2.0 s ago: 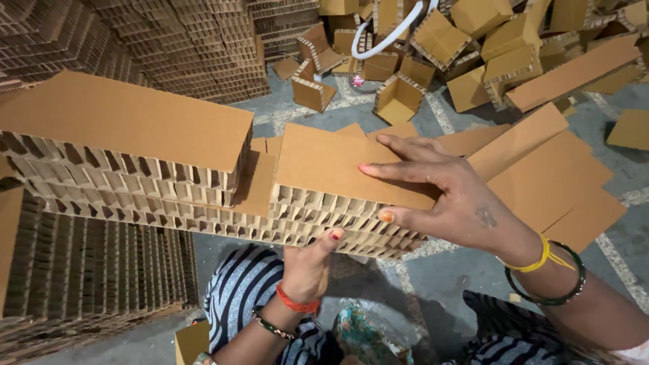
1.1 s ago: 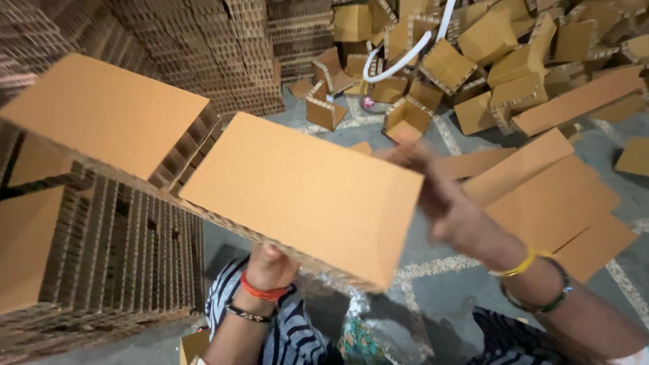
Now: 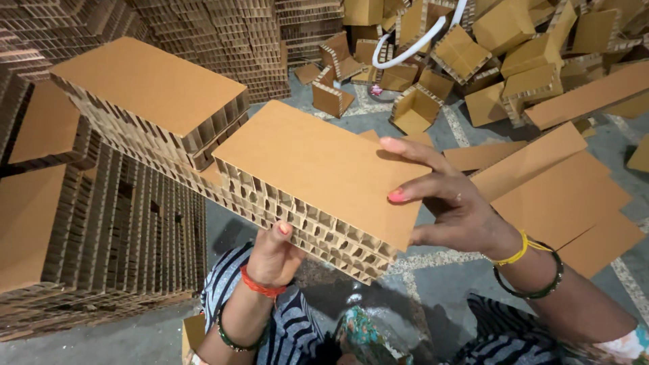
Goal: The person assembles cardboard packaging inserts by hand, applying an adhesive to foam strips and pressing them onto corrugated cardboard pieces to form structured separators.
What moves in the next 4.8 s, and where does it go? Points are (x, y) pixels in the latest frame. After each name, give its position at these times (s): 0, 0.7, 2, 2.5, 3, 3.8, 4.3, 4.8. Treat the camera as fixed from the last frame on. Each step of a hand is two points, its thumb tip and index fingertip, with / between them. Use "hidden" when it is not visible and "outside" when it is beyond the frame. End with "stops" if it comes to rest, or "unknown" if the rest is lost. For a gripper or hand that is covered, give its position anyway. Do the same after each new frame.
assembled honeycomb cardboard insert: (228, 162) (234, 163) (350, 164) (304, 178) outside outside (5, 136) outside
left hand: (284, 226)/(300, 194) (292, 231)/(305, 203) (195, 279)/(169, 196) (203, 327)/(179, 275) (16, 228)/outside (54, 219)/outside (75, 214)/outside (84, 221)/outside
right hand: (409, 247)/(394, 202) (410, 240)/(406, 209) (452, 182)/(437, 153) (431, 171)/(416, 139) (427, 168)/(420, 144) (435, 176)/(425, 158) (427, 180)/(414, 166) (427, 180)/(415, 166)

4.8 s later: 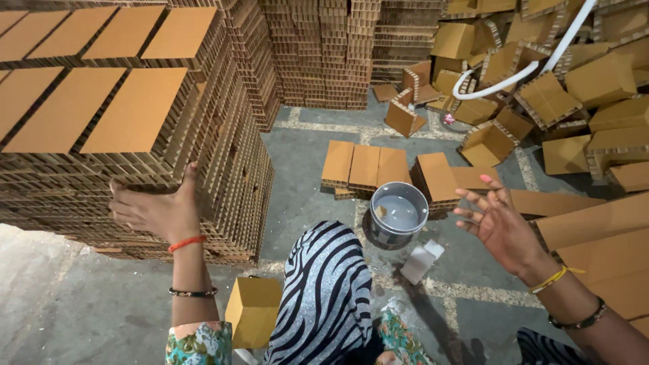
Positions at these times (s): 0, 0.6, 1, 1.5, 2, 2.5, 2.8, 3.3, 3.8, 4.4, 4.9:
assembled honeycomb cardboard insert: (157, 96) (184, 65) hidden hidden hidden hidden hidden hidden hidden hidden hidden
white foam strip: (422, 261) (422, 261) (424, 283) (494, 266) (513, 270) (464, 217) (401, 188) (398, 200) (417, 192) (406, 216) (435, 224)
short honeycomb cardboard block: (338, 162) (338, 162) (338, 162) (338, 162) (331, 155) (327, 229) (329, 238) (343, 232) (333, 136) (362, 141) (378, 145)
left hand: (193, 171)/(110, 182) (243, 231)/(223, 223) (280, 198)/(275, 194) (325, 167)/(305, 165) (329, 172)/(314, 160) (323, 217)/(319, 200) (338, 252)/(336, 213) (353, 229)/(363, 194) (352, 194)/(345, 153) (358, 165)/(341, 110) (373, 163)/(360, 113)
right hand: (493, 193)/(482, 180) (473, 243)/(470, 215) (421, 296)/(431, 273) (492, 253)/(488, 258) (511, 265)/(501, 262) (457, 223)/(462, 222) (400, 199)/(416, 186) (399, 214)/(414, 204) (412, 197)/(422, 198) (405, 225)/(414, 209) (437, 227)/(429, 226)

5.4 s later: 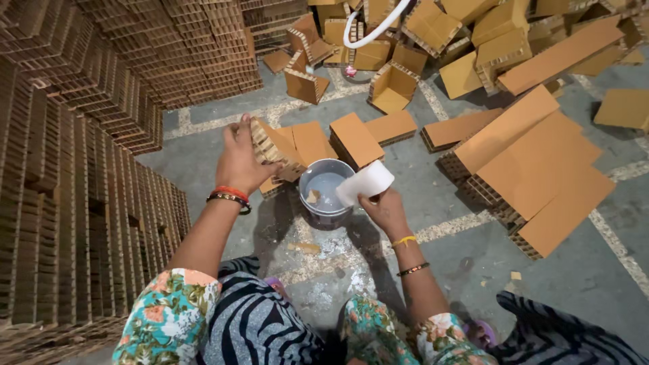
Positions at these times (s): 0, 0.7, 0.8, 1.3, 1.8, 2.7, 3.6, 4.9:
white foam strip: (365, 182) (413, 156) (403, 151) (416, 143) (400, 171) (377, 198) (394, 207) (429, 182)
short honeycomb cardboard block: (276, 149) (312, 160) (318, 168) (321, 143) (315, 145) (311, 160) (314, 177) (330, 196)
left hand: (280, 169)/(243, 114) (289, 169)/(269, 127) (294, 170)/(280, 127) (311, 134)/(328, 136) (298, 127)/(314, 119) (301, 133)/(321, 142) (317, 154)/(329, 173) (330, 167)/(345, 185)
right hand: (359, 196)/(366, 190) (417, 168)/(401, 160) (411, 165)/(392, 156) (420, 165)/(390, 148) (382, 183)/(390, 161) (326, 201)/(345, 178) (345, 193)/(367, 179) (373, 172)/(397, 159)

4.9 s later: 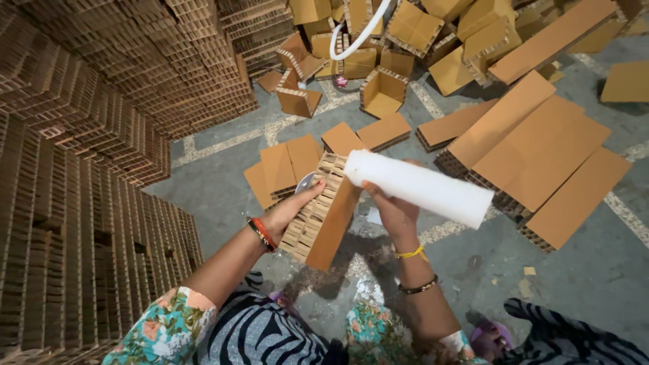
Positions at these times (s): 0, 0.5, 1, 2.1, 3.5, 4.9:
white foam strip: (419, 189) (409, 186) (363, 215) (569, 195) (374, 179) hidden
short honeycomb cardboard block: (323, 211) (311, 190) (288, 168) (420, 241) (409, 232) (409, 232)
short honeycomb cardboard block: (278, 168) (278, 168) (278, 168) (278, 168) (271, 156) (273, 115)
left hand: (321, 182)/(338, 198) (298, 160)/(323, 167) (264, 143)/(288, 146) (394, 236)/(413, 239) (282, 197)/(289, 185) (258, 137)/(285, 120)
right hand: (363, 184)/(385, 168) (359, 189)/(379, 171) (322, 218)/(339, 201) (515, 176)/(530, 164) (352, 190)/(357, 188) (340, 193)/(345, 176)

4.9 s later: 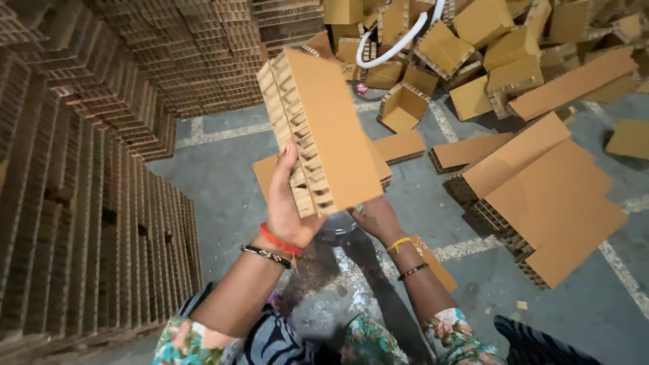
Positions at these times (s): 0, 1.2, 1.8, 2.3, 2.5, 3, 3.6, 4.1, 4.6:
white foam strip: hidden (488, 183) (435, 222) (437, 220) (469, 189) (453, 186) (477, 194) (511, 181) (454, 198)
short honeycomb cardboard block: (319, 132) (402, 195) (377, 139) (383, 159) (390, 190) (377, 168) (377, 193) (383, 205) (364, 193)
left hand: (291, 148)/(318, 133) (378, 204)/(384, 204) (341, 125)/(358, 132) (356, 147)/(371, 157) (372, 172)/(381, 184) (350, 150)/(367, 158) (356, 168)/(370, 179) (377, 183)/(389, 188) (365, 171)/(367, 161)
right hand: (348, 206)/(355, 190) (433, 171)/(448, 160) (380, 213)/(390, 192) (382, 206)/(399, 189) (411, 180)/(428, 163) (402, 186)/(412, 168) (421, 186)/(440, 171) (456, 176)/(469, 165) (405, 199)/(410, 181)

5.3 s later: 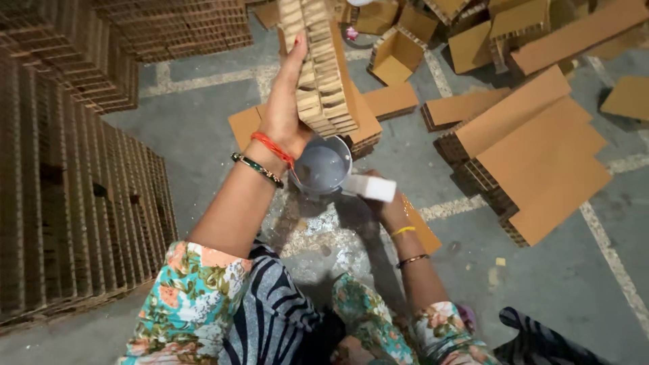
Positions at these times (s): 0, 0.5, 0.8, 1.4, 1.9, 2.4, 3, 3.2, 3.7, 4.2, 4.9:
white foam strip: (369, 188) (343, 227) stops
short honeycomb cardboard block: (319, 63) (357, 72) (403, 95) (467, 124) (522, 139) (524, 172) (432, 130) (422, 142) (418, 149) (429, 146) (435, 147)
long honeycomb cardboard strip: (527, 140) (527, 140) (527, 140) (527, 140) (527, 140) (590, 130) (431, 52) (403, 70) (391, 85) (401, 95) (406, 98)
left hand: (300, 40)/(329, 41) (331, 48)/(361, 45) (368, 87)/(395, 97) (385, 111)/(384, 76) (392, 129)/(393, 110) (398, 143)/(397, 129) (400, 159)/(373, 80) (383, 176)/(348, 80) (377, 190)/(331, 87) (385, 194)/(335, 88) (390, 194)/(340, 89)
right hand: (362, 197)/(362, 185) (364, 216)/(366, 205) (440, 152)/(406, 136) (495, 141)/(470, 127) (493, 138)/(520, 140) (527, 202)/(516, 181) (436, 179)/(444, 127) (425, 183)/(428, 128) (420, 184)/(420, 134) (428, 183)/(427, 137) (426, 183)/(431, 135)

